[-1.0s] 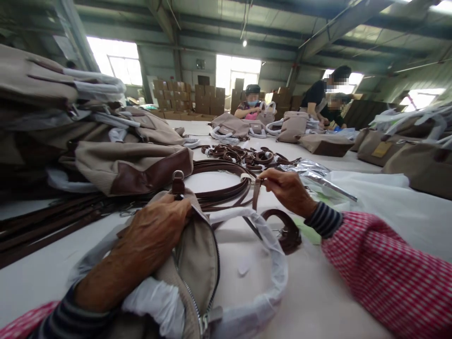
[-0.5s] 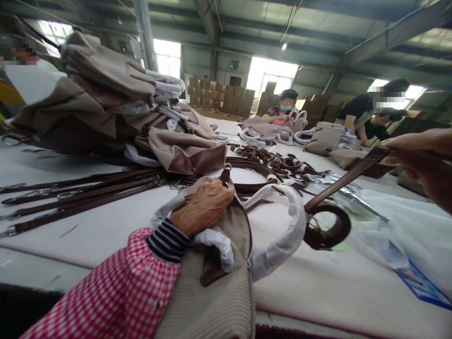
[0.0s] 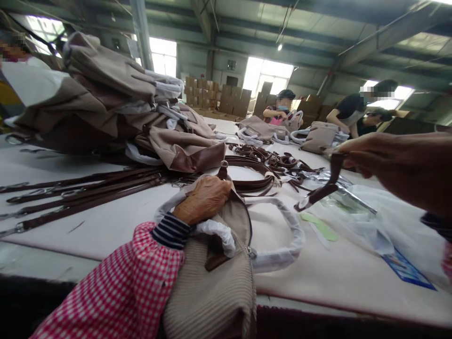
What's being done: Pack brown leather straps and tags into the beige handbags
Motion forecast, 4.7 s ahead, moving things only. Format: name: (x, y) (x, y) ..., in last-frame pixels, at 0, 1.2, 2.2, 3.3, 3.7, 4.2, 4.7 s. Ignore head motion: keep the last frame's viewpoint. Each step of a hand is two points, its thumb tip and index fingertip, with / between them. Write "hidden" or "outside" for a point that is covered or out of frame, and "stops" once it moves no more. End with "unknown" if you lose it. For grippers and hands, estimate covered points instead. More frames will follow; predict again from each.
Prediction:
coiled brown leather strap: (323, 191) (235, 206) (273, 215) (281, 207) (279, 209) (279, 208) (231, 205)
right hand: (348, 156)/(338, 158) (238, 205)/(231, 209) (260, 200)/(256, 204) (236, 209)/(239, 213) (235, 205)/(233, 206) (232, 203)/(229, 197) (235, 211)/(237, 212)

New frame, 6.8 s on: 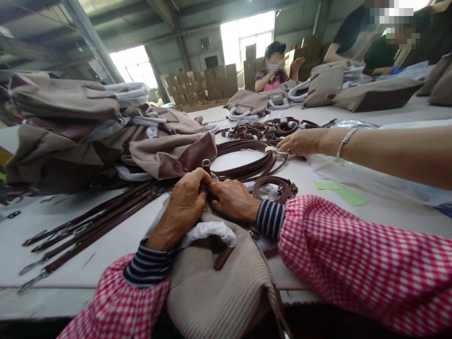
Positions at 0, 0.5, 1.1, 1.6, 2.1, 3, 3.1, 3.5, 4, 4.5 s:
beige ribbed handbag: (215, 271) (221, 267) (221, 257) (220, 259) (213, 262) (219, 264) (220, 265) (221, 265) (213, 263) (212, 261)
coiled brown leather strap: (274, 190) (274, 191) (275, 192) (276, 191) (274, 187) (259, 203) (258, 201) (265, 187) (270, 184) (269, 186)
left hand: (199, 194)/(209, 185) (199, 193)/(213, 189) (202, 193)/(213, 190) (201, 193)/(210, 196) (202, 189)/(205, 193) (202, 193)/(202, 198) (202, 193)/(202, 198) (201, 192)/(202, 196) (204, 189)/(205, 194) (204, 195)/(207, 175)
right hand: (214, 200)/(212, 195) (214, 200)/(214, 197) (218, 202)/(217, 196) (217, 202)/(216, 196) (213, 202)/(210, 201) (230, 194)/(225, 198) (231, 189)/(227, 193) (241, 223)/(241, 239) (205, 195)/(208, 199) (205, 186)/(211, 193)

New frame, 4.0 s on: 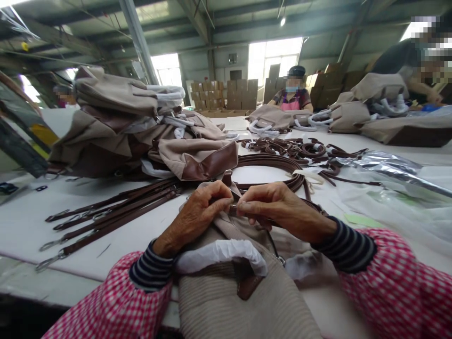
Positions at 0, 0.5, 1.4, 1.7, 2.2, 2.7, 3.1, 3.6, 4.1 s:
beige ribbed handbag: (237, 284) (234, 282) (237, 285) (237, 283) (236, 283) (237, 285) (233, 277) (232, 274) (246, 294)
left hand: (232, 200)/(231, 205) (230, 206)/(235, 185) (233, 205)/(235, 208) (233, 204)/(234, 208) (233, 205)/(233, 209) (232, 206)/(234, 211) (232, 205)/(233, 211) (234, 206)/(231, 213) (231, 215)/(254, 218)
right hand: (240, 209)/(238, 213) (236, 198)/(238, 206) (234, 199)/(236, 207) (233, 199)/(236, 209) (232, 199)/(237, 209) (231, 203)/(238, 209) (232, 201)/(239, 208) (233, 201)/(238, 208) (302, 207)/(300, 210)

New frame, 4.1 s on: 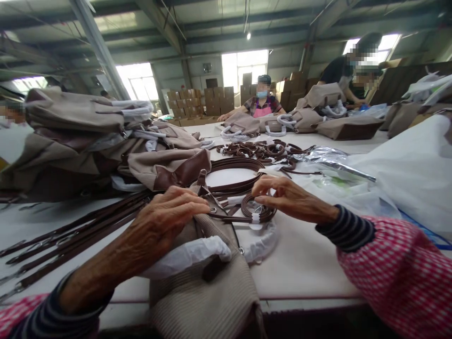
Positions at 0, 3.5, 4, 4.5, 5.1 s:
beige ribbed handbag: (205, 278) hidden hidden (163, 255) (169, 250)

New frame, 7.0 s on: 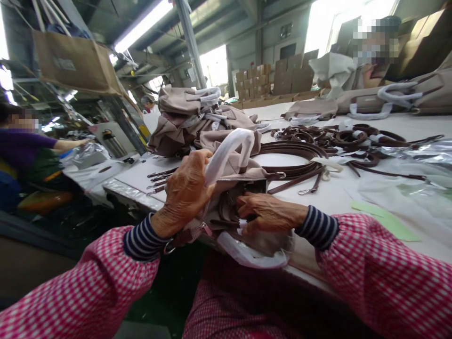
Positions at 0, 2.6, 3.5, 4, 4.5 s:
beige ribbed handbag: (226, 198) (230, 183) (225, 181) (225, 182) (218, 187)
coiled brown leather strap: (230, 224) (240, 191) (235, 200) (232, 202) (223, 206)
left hand: (211, 180)/(211, 159) (214, 196)/(215, 194) (220, 196)/(216, 192) (219, 193)/(214, 194) (210, 190)/(208, 192)
right hand: (244, 232)/(252, 228) (248, 206)/(250, 209) (245, 215)/(251, 217) (243, 217)/(254, 218) (233, 212)/(246, 213)

